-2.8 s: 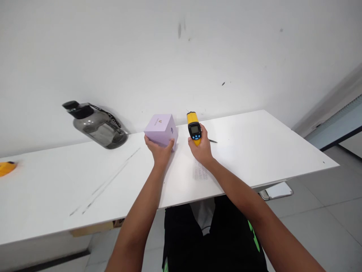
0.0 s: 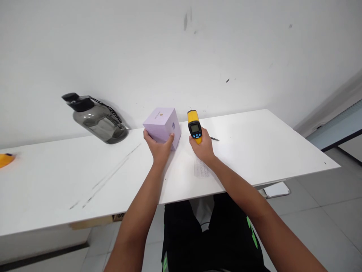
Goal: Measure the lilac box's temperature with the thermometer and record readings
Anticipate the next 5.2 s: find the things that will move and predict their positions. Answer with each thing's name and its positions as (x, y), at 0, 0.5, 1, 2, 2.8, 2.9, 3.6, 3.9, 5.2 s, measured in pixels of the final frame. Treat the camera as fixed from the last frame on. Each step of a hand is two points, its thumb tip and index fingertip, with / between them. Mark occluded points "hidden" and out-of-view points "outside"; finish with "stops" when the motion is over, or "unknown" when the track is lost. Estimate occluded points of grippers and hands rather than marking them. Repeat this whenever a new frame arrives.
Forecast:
yellow infrared thermometer: (195, 126) (194, 126) (194, 127) (193, 127) (190, 139) (190, 139) (189, 139) (193, 140) (193, 140)
black pen: (212, 138) (212, 138) (212, 138) (212, 138) (212, 138) (212, 138) (212, 138) (204, 135) (220, 147)
left hand: (173, 135)/(146, 127) (173, 135)/(146, 126) (173, 135)/(146, 126) (175, 135)/(147, 126) (175, 139)/(151, 129) (175, 139)/(151, 129) (173, 137)/(147, 128) (182, 140)/(167, 128) (189, 145)/(193, 140)
right hand: (190, 138)/(193, 129) (190, 138)/(193, 129) (190, 138)/(193, 129) (190, 138)/(192, 129) (193, 143)/(192, 135) (192, 144)/(192, 135) (198, 138)/(194, 132) (208, 136)/(207, 133) (212, 140)/(210, 149)

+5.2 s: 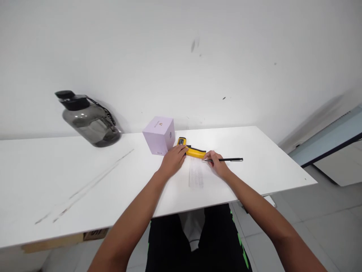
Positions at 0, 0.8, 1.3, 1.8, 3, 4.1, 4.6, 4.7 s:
yellow infrared thermometer: (191, 150) (191, 150) (191, 150) (191, 150) (191, 150) (184, 149) (192, 139) (198, 135)
black pen: (224, 159) (215, 158) (214, 158) (215, 157) (226, 159) (205, 146) stops
left hand: (184, 155)/(188, 150) (186, 157)/(189, 149) (185, 157)/(189, 149) (186, 158)/(189, 149) (186, 154)/(189, 151) (170, 143)/(140, 134) stops
right hand: (208, 151)/(206, 160) (201, 157)/(203, 162) (202, 156)/(203, 162) (201, 156)/(204, 162) (210, 146)/(209, 151) (189, 155)/(187, 144) (194, 145)/(192, 138) (198, 140)/(196, 135)

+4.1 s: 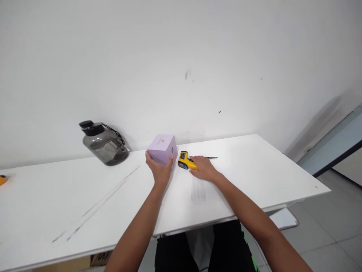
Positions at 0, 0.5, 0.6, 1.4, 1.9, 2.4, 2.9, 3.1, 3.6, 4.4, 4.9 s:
lilac box: (163, 150) (163, 150) (165, 150) (168, 151) (170, 150) (173, 150) (172, 150) (172, 150) (172, 150) stops
yellow infrared thermometer: (187, 162) (192, 152) (197, 148) (188, 156) (191, 160) (192, 162) (192, 162) (192, 162) (192, 162) (202, 152) (201, 152)
left hand: (173, 157)/(146, 150) (170, 156)/(143, 150) (171, 156)/(145, 150) (171, 156)/(148, 150) (174, 158)/(151, 149) (176, 160)/(155, 147) (175, 160)/(155, 146) (175, 160)/(155, 146) (175, 160)/(154, 147) (175, 160)/(154, 150) (175, 161)/(152, 150)
right hand: (192, 167)/(190, 156) (195, 157)/(193, 151) (199, 152)/(196, 148) (195, 167)/(191, 156) (191, 172)/(189, 164) (187, 174)/(187, 166) (186, 175)/(186, 167) (186, 175)/(186, 167) (185, 175)/(186, 167) (193, 160)/(197, 158) (193, 160)/(197, 157)

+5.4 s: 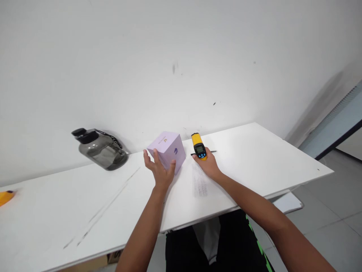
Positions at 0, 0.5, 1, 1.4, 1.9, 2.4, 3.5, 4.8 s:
lilac box: (167, 150) (168, 150) (170, 152) (170, 152) (170, 152) (160, 148) (161, 150) (161, 150)
yellow infrared thermometer: (199, 147) (202, 146) (201, 147) (201, 147) (201, 146) (178, 167) (183, 171) (183, 170)
black pen: (204, 153) (204, 153) (204, 153) (204, 153) (204, 153) (204, 153) (203, 153) (216, 164)
left hand: (174, 161)/(154, 149) (175, 159)/(158, 149) (175, 158)/(162, 153) (175, 158)/(162, 153) (176, 158)/(161, 152) (161, 158)/(152, 154) (175, 159)/(174, 157) (175, 159)/(175, 162)
right hand: (193, 155)/(197, 152) (195, 153)/(200, 151) (194, 154)/(199, 152) (195, 154)/(199, 151) (194, 154)/(199, 150) (186, 175)/(180, 166) (197, 160)/(190, 153) (203, 164)/(206, 172)

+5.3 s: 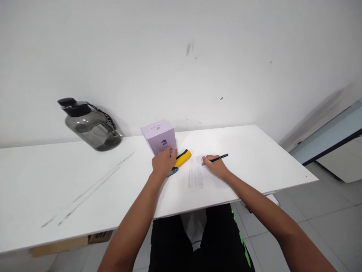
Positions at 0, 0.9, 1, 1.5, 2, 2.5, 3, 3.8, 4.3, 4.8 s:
yellow infrared thermometer: (180, 161) (180, 161) (180, 161) (180, 161) (180, 161) (180, 161) (180, 161) (180, 161) (175, 166) (175, 147)
black pen: (216, 159) (217, 159) (218, 158) (217, 159) (217, 159) (218, 157) (220, 161) (203, 149) (203, 152) (203, 152)
left hand: (174, 148)/(172, 152) (174, 149)/(172, 150) (174, 149)/(172, 150) (174, 150)/(171, 149) (175, 150)/(171, 150) (175, 150)/(173, 152) (177, 151)/(174, 155) (172, 152)/(173, 157) (173, 150)/(176, 153) (148, 143)/(139, 137)
right hand: (203, 157)/(203, 166) (202, 158)/(203, 166) (203, 157)/(204, 166) (203, 158)/(205, 166) (204, 157)/(206, 166) (204, 157)/(205, 165) (205, 153)/(206, 160) (210, 151)/(210, 148) (184, 160)/(173, 153) (182, 156)/(183, 138)

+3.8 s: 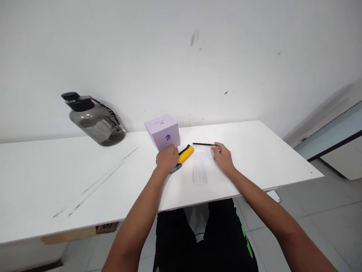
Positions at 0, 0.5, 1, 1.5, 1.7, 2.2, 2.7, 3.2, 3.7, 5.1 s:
yellow infrared thermometer: (183, 156) (179, 161) (178, 142) (194, 137) (191, 137) (184, 144) (184, 145) (183, 147) stops
left hand: (175, 147)/(176, 152) (177, 145)/(179, 148) (151, 137)/(142, 132) (167, 139)/(154, 135) (170, 140)/(156, 136) (161, 136)/(157, 135) (161, 137)/(156, 135) (164, 136)/(155, 136) stops
right hand: (213, 146)/(213, 143) (188, 155)/(176, 148) (186, 151)/(186, 133) (186, 147)/(190, 140) (185, 148)/(189, 145) (179, 157)/(183, 154) (178, 158)/(182, 154) (177, 161)/(181, 155) (177, 161)/(182, 157) (176, 162)/(182, 159)

